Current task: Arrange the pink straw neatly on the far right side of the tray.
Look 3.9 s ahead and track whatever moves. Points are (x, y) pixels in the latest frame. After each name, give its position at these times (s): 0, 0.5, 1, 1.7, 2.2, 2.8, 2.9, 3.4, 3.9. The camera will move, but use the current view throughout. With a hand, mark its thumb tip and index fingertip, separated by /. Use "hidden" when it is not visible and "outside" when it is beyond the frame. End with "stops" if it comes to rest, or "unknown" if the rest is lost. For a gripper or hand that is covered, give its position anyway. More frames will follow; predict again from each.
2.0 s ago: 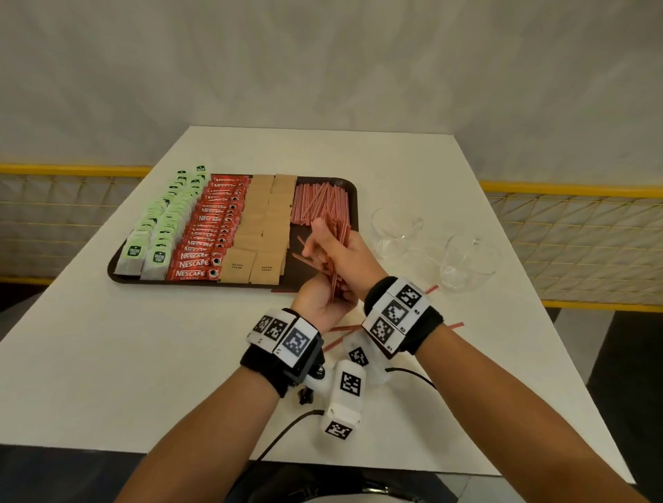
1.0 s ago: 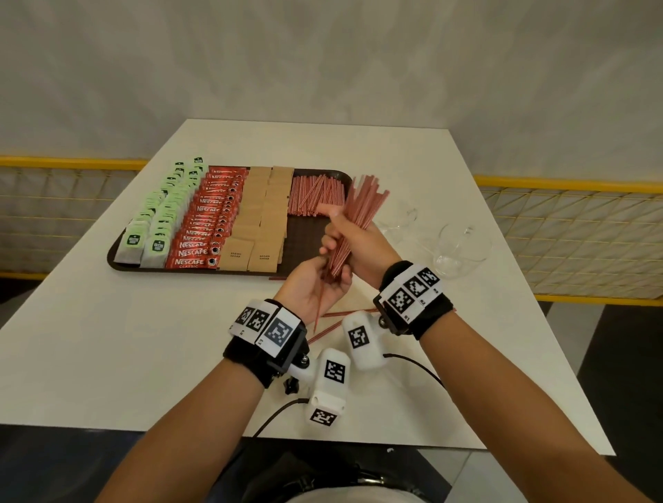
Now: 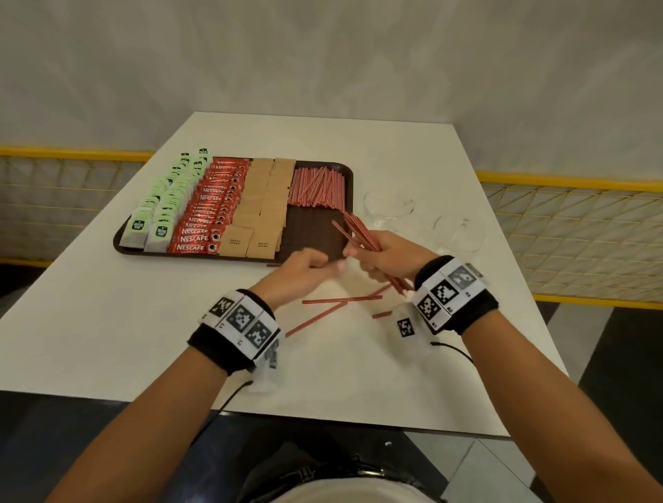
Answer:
bundle of pink straws: (373, 252) (393, 292) (350, 276) (329, 283) (396, 283) (336, 294) (330, 294) (321, 300) (325, 298)
single pink straw: (316, 318) (316, 318) (316, 318) (316, 318) (322, 332) hidden hidden hidden hidden
single pink straw: (342, 300) (342, 300) (350, 307) (363, 317) (363, 317) hidden hidden hidden hidden
single pink straw: (278, 265) (278, 265) (278, 265) (309, 275) (328, 311) hidden hidden hidden hidden
left hand: (350, 261)/(329, 259) (331, 325)/(310, 265) (316, 325)/(315, 288) (303, 334)/(300, 272) (331, 324)/(326, 306) (325, 299)/(322, 284) (319, 295)/(319, 284) (286, 286)/(293, 276) (283, 282)/(292, 274)
right hand: (346, 252)/(348, 258) (403, 317)/(394, 297) (355, 285)/(350, 285) (336, 284)/(332, 282) (390, 294)/(402, 304) (341, 314)/(348, 298) (338, 313)/(343, 298) (326, 309)/(337, 303) (331, 310)/(341, 301)

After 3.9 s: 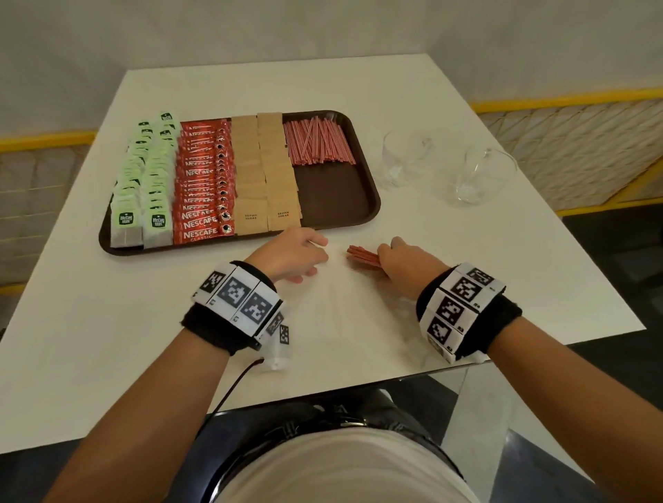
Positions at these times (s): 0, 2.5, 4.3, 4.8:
bundle of pink straws: (367, 258) (315, 127) stops
left hand: (327, 250)/(330, 240) (335, 222)/(338, 216) unknown
right hand: (378, 268)/(382, 257) (324, 121)/(324, 109) (331, 139)/(336, 136) unknown

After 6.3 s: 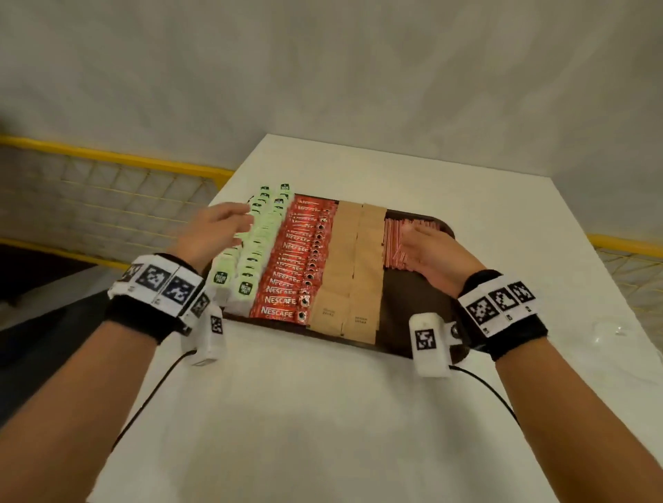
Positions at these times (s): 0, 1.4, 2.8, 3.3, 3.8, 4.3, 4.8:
left hand: (249, 217)/(254, 207) (235, 208)/(245, 223) (254, 205)/(257, 200) (271, 199)/(274, 193) (260, 189)/(265, 179) (231, 284)/(249, 258) (222, 297)/(240, 261)
right hand: (399, 229)/(389, 230) (363, 256)/(379, 257) (290, 187)/(287, 186) (296, 185)/(294, 176) (300, 174)/(301, 165) (242, 285)/(257, 273) (232, 298)/(249, 277)

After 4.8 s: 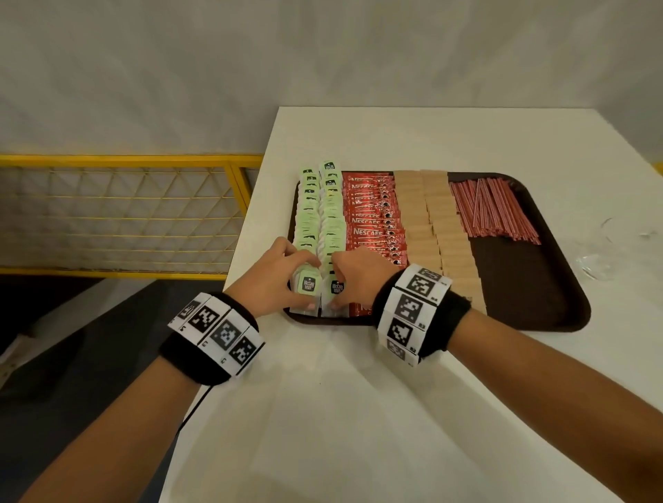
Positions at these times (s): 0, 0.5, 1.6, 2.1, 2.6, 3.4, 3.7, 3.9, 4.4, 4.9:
brown tray with sachets and straws: (425, 245) (425, 245) (425, 273) (429, 283) (432, 282) (411, 283) stops
clear glass cup: (608, 249) (608, 249) (608, 249) (608, 249) (608, 249) (608, 249) (608, 249) (618, 243) (642, 239) (644, 239)
left hand: (317, 303)/(321, 260) (277, 279)/(274, 255) (289, 339)/(273, 309) (289, 355)/(273, 326) (288, 347)/(277, 319) (652, 266)/(579, 203) (655, 282)/(596, 217) (648, 271)/(594, 215) (660, 263)/(611, 205) (655, 263)/(602, 214)
right hand: (327, 302)/(338, 276) (510, 252)/(509, 251) (578, 354)/(585, 327) (588, 367)/(593, 337) (593, 369)/(600, 333) outside outside outside outside outside

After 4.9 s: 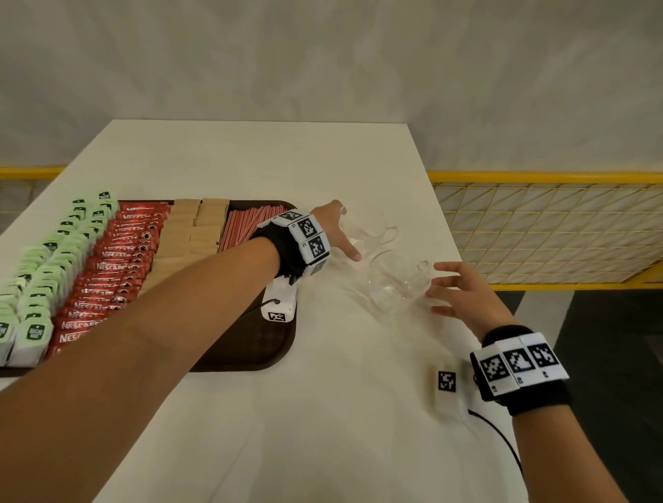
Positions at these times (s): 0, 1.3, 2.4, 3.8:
clear glass cup: (397, 280) (361, 289) stops
left hand: (361, 254)/(340, 212) (355, 326)/(348, 273) (353, 325)/(348, 280) (350, 245)/(331, 230)
right hand: (428, 289)/(430, 266) (389, 297)/(381, 292) (391, 301)/(380, 291) (387, 255)/(387, 235)

